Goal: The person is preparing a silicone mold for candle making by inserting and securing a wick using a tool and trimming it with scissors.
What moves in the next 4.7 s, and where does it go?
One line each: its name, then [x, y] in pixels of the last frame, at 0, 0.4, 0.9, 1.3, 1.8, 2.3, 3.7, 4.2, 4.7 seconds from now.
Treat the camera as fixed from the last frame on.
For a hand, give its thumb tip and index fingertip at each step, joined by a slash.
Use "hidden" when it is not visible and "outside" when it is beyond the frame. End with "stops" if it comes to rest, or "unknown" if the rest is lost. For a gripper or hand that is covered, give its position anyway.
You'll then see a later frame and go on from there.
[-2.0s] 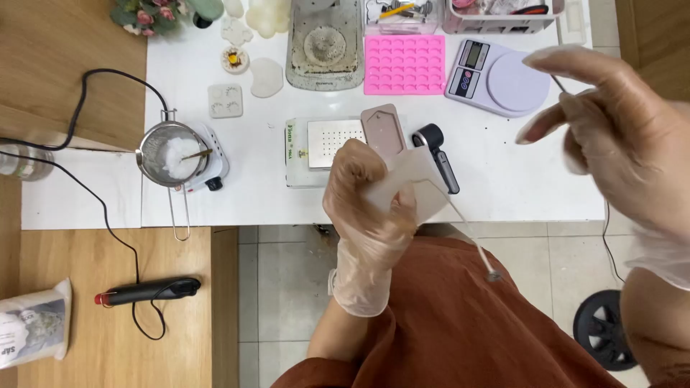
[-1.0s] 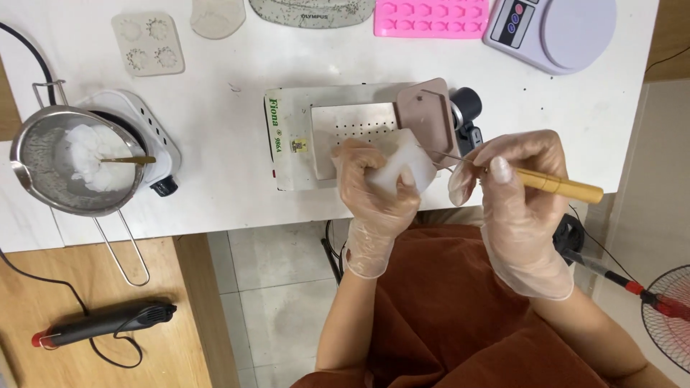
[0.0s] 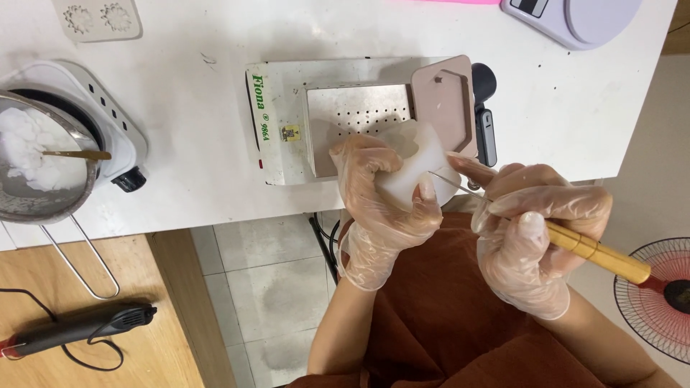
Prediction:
wooden-handled awl: [555, 233] [527, 262] [553, 232] [574, 179] [574, 171] [571, 173] [563, 158] stops
right hand: [529, 216]/[543, 198] [498, 249]/[521, 226] [526, 220]/[545, 204] [550, 160]/[552, 160] [537, 153]/[537, 167] [547, 157]/[544, 169] [540, 139]/[532, 175] [539, 140]/[531, 171] [537, 147]/[522, 181]

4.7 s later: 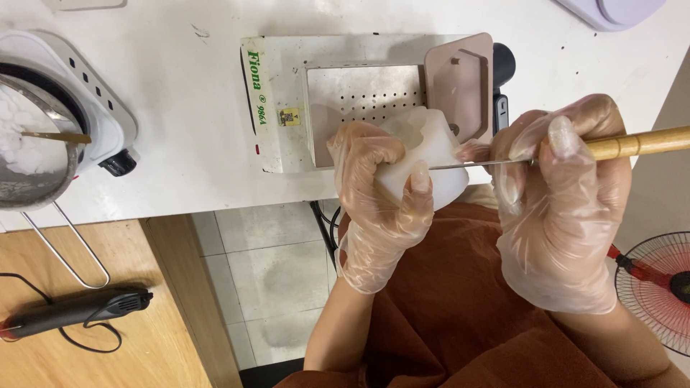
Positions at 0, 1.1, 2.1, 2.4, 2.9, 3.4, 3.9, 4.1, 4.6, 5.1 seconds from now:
wooden-handled awl: [589, 151] [570, 127] [586, 138] [583, 135] [586, 142] [585, 139] [583, 140] [584, 144] [576, 178] [583, 201]
left hand: [430, 161]/[400, 161] [433, 163]/[403, 165] [433, 158]/[402, 162] [433, 157]/[402, 161] [432, 156]/[400, 156] [431, 156]/[400, 160] [431, 155]/[402, 157] [431, 157]/[400, 159] [409, 159]/[395, 163] [401, 156]/[408, 156]
right hand: [563, 134]/[541, 171] [551, 104]/[540, 138] [574, 111]/[549, 163] [564, 112]/[545, 158] [560, 120]/[546, 152] [562, 119]/[547, 160] [562, 122]/[553, 152] [558, 123]/[554, 140] [541, 149]/[553, 150] [559, 169]/[567, 160]

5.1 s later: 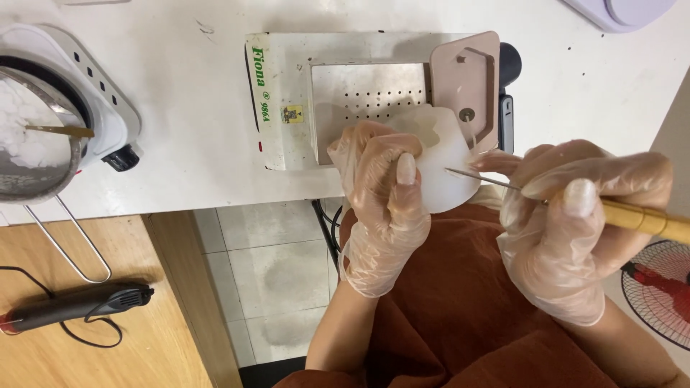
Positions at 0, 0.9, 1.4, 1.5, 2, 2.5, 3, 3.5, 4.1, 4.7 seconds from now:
translucent white silicone mold: [433, 156] [436, 162] [438, 159] [438, 158] [439, 159] [439, 163] [431, 161] [421, 156] [422, 148] [409, 98]
wooden-handled awl: [602, 209] [614, 240] [598, 239] [604, 240] [594, 242] [600, 230] [588, 203] [534, 134] [590, 52] outside
white candle wick with metal tab: [472, 131] hidden hidden hidden hidden hidden hidden hidden hidden [457, 150]
left hand: [411, 158]/[417, 158] [406, 159]/[416, 165] [416, 160]/[420, 165] [416, 159]/[421, 166] [419, 163]/[421, 166] [429, 163]/[419, 162] [469, 196]/[409, 137] [443, 162]/[422, 132] [448, 144]/[448, 129] [422, 121]/[418, 118]
right hand: [577, 176]/[585, 165] [603, 229]/[584, 206] [581, 223]/[574, 200] [586, 229]/[573, 205] [574, 220]/[564, 196] [595, 211]/[598, 188] [583, 181]/[570, 176] [577, 117]/[548, 125] outside/[652, 56] outside

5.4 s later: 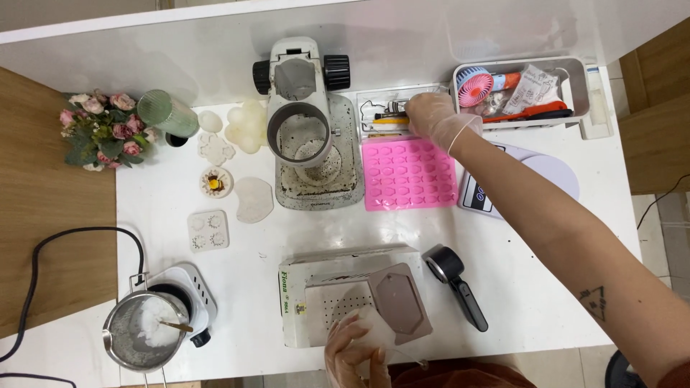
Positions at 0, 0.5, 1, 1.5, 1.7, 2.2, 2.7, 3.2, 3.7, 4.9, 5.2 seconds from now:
translucent white silicone mold: [371, 329] [367, 333] [371, 352] outside outside outside [384, 371] stops
dark-handled precision screwdriver: hidden hidden [477, 143] outside outside outside outside outside outside outside outside
white candle wick with metal tab: [404, 355] [403, 355] [402, 356] outside outside hidden hidden hidden hidden hidden hidden
left hand: [381, 341]/[372, 347] [380, 346]/[369, 351] [381, 360]/[372, 362] outside outside outside outside/[373, 359] outside/[375, 361] outside/[373, 360] outside/[367, 371] outside/[374, 371]
right hand: [416, 120]/[418, 115] [413, 121]/[408, 110] [469, 134]/[464, 137] outside outside outside outside outside outside outside outside

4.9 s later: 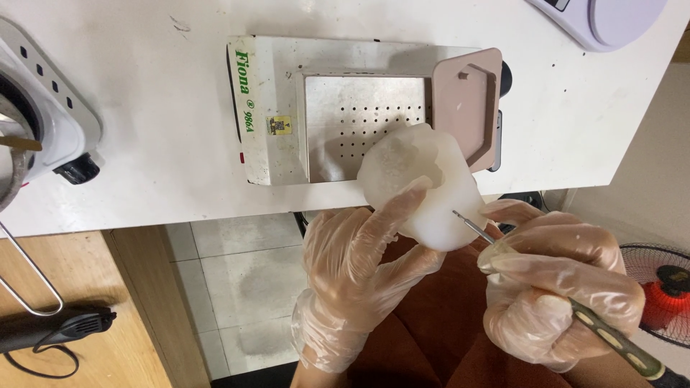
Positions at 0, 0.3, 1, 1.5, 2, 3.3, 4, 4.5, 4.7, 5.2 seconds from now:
translucent white silicone mold: [423, 185] [423, 183] [425, 192] [426, 207] [445, 222] hidden hidden hidden hidden hidden
dark-handled precision screwdriver: [577, 309] [578, 301] [579, 307] [601, 332] outside outside hidden hidden hidden hidden
white candle wick with metal tab: hidden hidden hidden [393, 341] [450, 338] outside outside outside outside outside
left hand: [453, 235]/[411, 181] [455, 239]/[416, 184] [454, 239]/[419, 203] [376, 273]/[366, 234] [409, 239]/[459, 246] unknown
right hand: [528, 297]/[548, 263] [559, 293]/[553, 249] [529, 283]/[531, 260] [552, 305]/[547, 283] [531, 387]/[527, 375] unknown

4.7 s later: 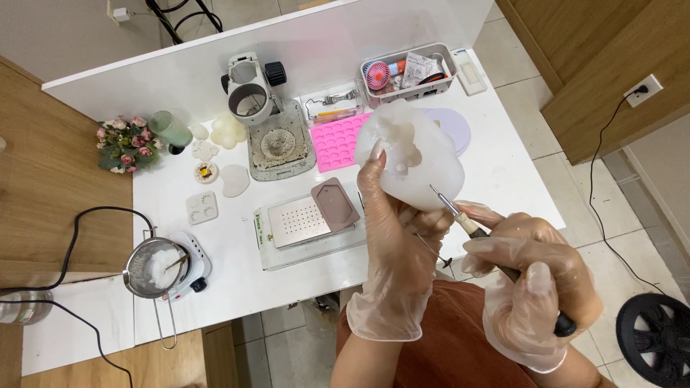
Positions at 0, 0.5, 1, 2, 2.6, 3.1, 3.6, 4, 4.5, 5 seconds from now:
translucent white silicone mold: [411, 155] [398, 151] [355, 145] [333, 189] [310, 222] [297, 229] [280, 220] [283, 224] [297, 224] [299, 225]
dark-handled precision screwdriver: [502, 261] [512, 265] [476, 249] [457, 245] [349, 217] [317, 214] [308, 206] [310, 213] [327, 224] [329, 227]
white candle wick with metal tab: [431, 249] [424, 248] hidden hidden [333, 270] [322, 284] [312, 285] [311, 284] [284, 246] [301, 255]
left hand: [371, 152]/[427, 158] [374, 155]/[402, 154] [288, 173]/[353, 146] [333, 187]/[292, 153] [291, 223]/[322, 224] [286, 237]/[337, 233] [317, 293]/[316, 264] [315, 294]/[302, 275] [283, 256]/[281, 238] [293, 261]/[292, 252]
right hand: [543, 264]/[511, 261] [551, 258]/[516, 260] [496, 241]/[484, 236] [459, 251]/[442, 226] [329, 220]/[323, 215] [300, 216]/[301, 216] [291, 208]/[303, 217] [295, 210]/[310, 219] [312, 226]/[322, 212] [313, 231]/[325, 220]

